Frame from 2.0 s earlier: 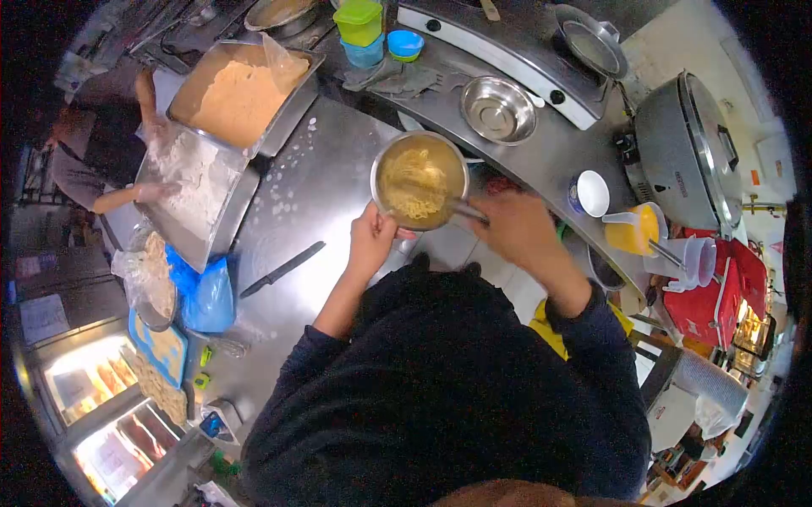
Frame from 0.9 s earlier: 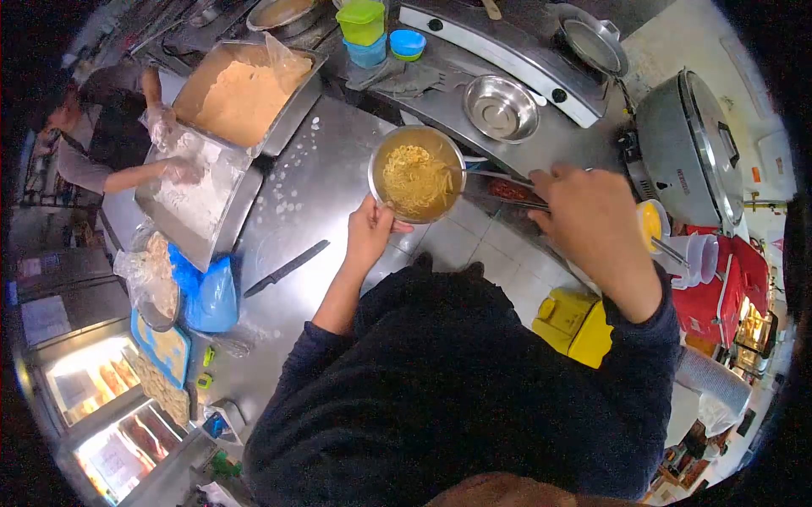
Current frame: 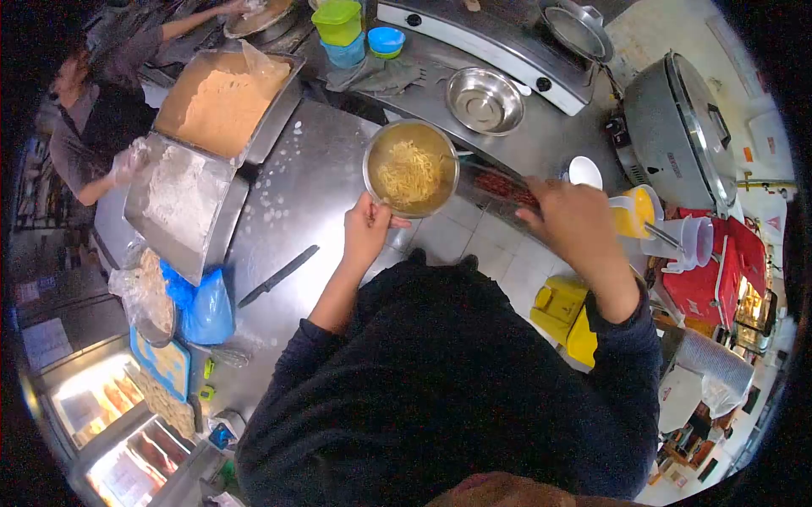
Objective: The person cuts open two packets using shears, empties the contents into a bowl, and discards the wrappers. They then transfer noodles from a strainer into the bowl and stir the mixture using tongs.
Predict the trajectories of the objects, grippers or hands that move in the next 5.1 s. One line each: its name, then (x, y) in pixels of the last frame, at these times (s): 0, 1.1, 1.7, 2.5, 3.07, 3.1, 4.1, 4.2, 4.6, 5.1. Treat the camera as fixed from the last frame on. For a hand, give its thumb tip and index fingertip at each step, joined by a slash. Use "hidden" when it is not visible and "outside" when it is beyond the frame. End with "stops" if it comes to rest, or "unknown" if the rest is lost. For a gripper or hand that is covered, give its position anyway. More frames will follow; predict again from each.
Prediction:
steel mixing bowl: (411, 169) (425, 165) (422, 163) (439, 177) (440, 181) (440, 180) (447, 174) (440, 169) (433, 165) (428, 159)
metal tongs: (500, 185) (488, 171) (491, 178) (460, 165) (501, 150) (503, 153) (514, 192) (499, 206) (501, 181) (468, 207)
yellow noodles: (409, 174) (421, 167) (425, 173) (432, 189) (436, 184) (436, 183) (446, 177) (435, 179) (430, 176) (422, 167)
left hand: (386, 203)/(390, 196) (395, 194)/(400, 183) (393, 191)/(398, 185) (401, 195)/(406, 190) (401, 198)/(407, 193) (401, 198)/(407, 193) (414, 199)/(418, 193) (410, 198)/(414, 192) (403, 194)/(407, 186) (401, 193)/(405, 182)
right hand: (526, 213)/(542, 194) (530, 182)/(535, 182) (509, 196)/(521, 190) (498, 177)/(501, 161) (527, 175)/(541, 170) (526, 176)/(542, 170) (545, 205)/(551, 208) (536, 214)/(545, 218) (532, 209)/(539, 180) (495, 228)/(505, 221)

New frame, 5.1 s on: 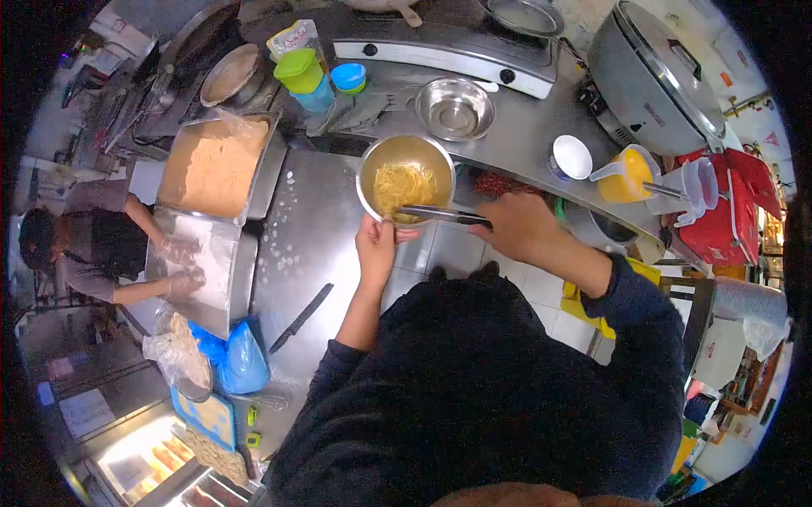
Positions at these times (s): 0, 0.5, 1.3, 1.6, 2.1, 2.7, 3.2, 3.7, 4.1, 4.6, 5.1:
steel mixing bowl: (406, 180) (422, 172) (499, 159) (546, 143) (579, 137) (581, 140) (587, 144) (589, 137) (587, 137) (597, 141) (590, 142)
metal tongs: (450, 215) (498, 178) (537, 165) (610, 170) (639, 183) (610, 169) (593, 182) (579, 187) (582, 198) (584, 181) (573, 199)
yellow noodles: (403, 189) (416, 182) (482, 163) (523, 150) (553, 145) (554, 145) (570, 160) stops
left hand: (389, 218)/(391, 207) (402, 206)/(406, 198) (478, 182)/(480, 177) (531, 165)/(531, 165) (571, 152)/(571, 151) (573, 158)/(566, 153) (580, 162)/(572, 160) (583, 160)/(579, 155) (580, 160)/(573, 160) (594, 166)/(587, 163) (585, 169)/(578, 167)
right hand: (480, 229)/(490, 220) (523, 197)/(534, 182) (557, 180)/(561, 166) (651, 188)/(649, 178) (664, 194)/(666, 193) (635, 201)/(638, 203) (618, 205)/(617, 206) (603, 218)/(605, 212) (608, 225)/(610, 218) (606, 215)/(608, 211) (597, 226)/(600, 224)

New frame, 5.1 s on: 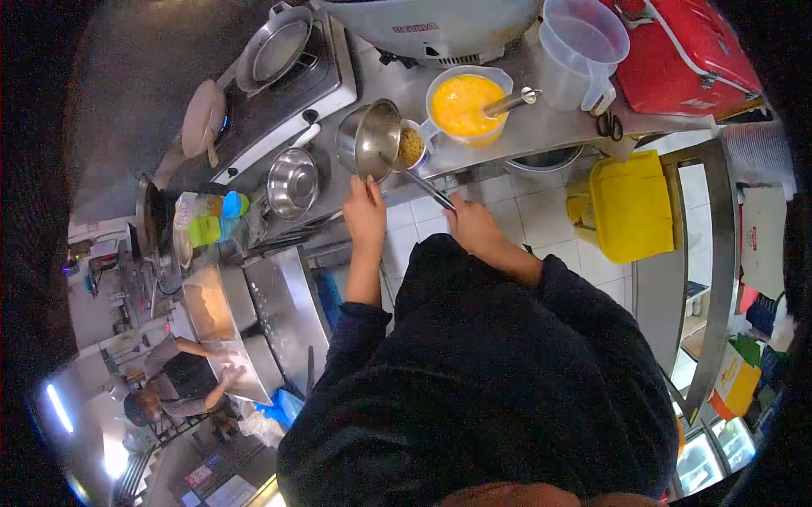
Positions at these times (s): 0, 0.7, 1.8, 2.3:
steel mixing bowl: (370, 139) (353, 155) (344, 143) (342, 143)
metal tongs: (425, 186) (435, 177) (350, 150) (357, 159)
left hand: (373, 180)/(366, 183) (355, 190)/(349, 195) (330, 168)/(338, 172) (334, 186)/(347, 185)
right hand: (448, 210)/(458, 201) (455, 209)/(466, 200) (353, 175)/(356, 153) (400, 181)/(420, 176)

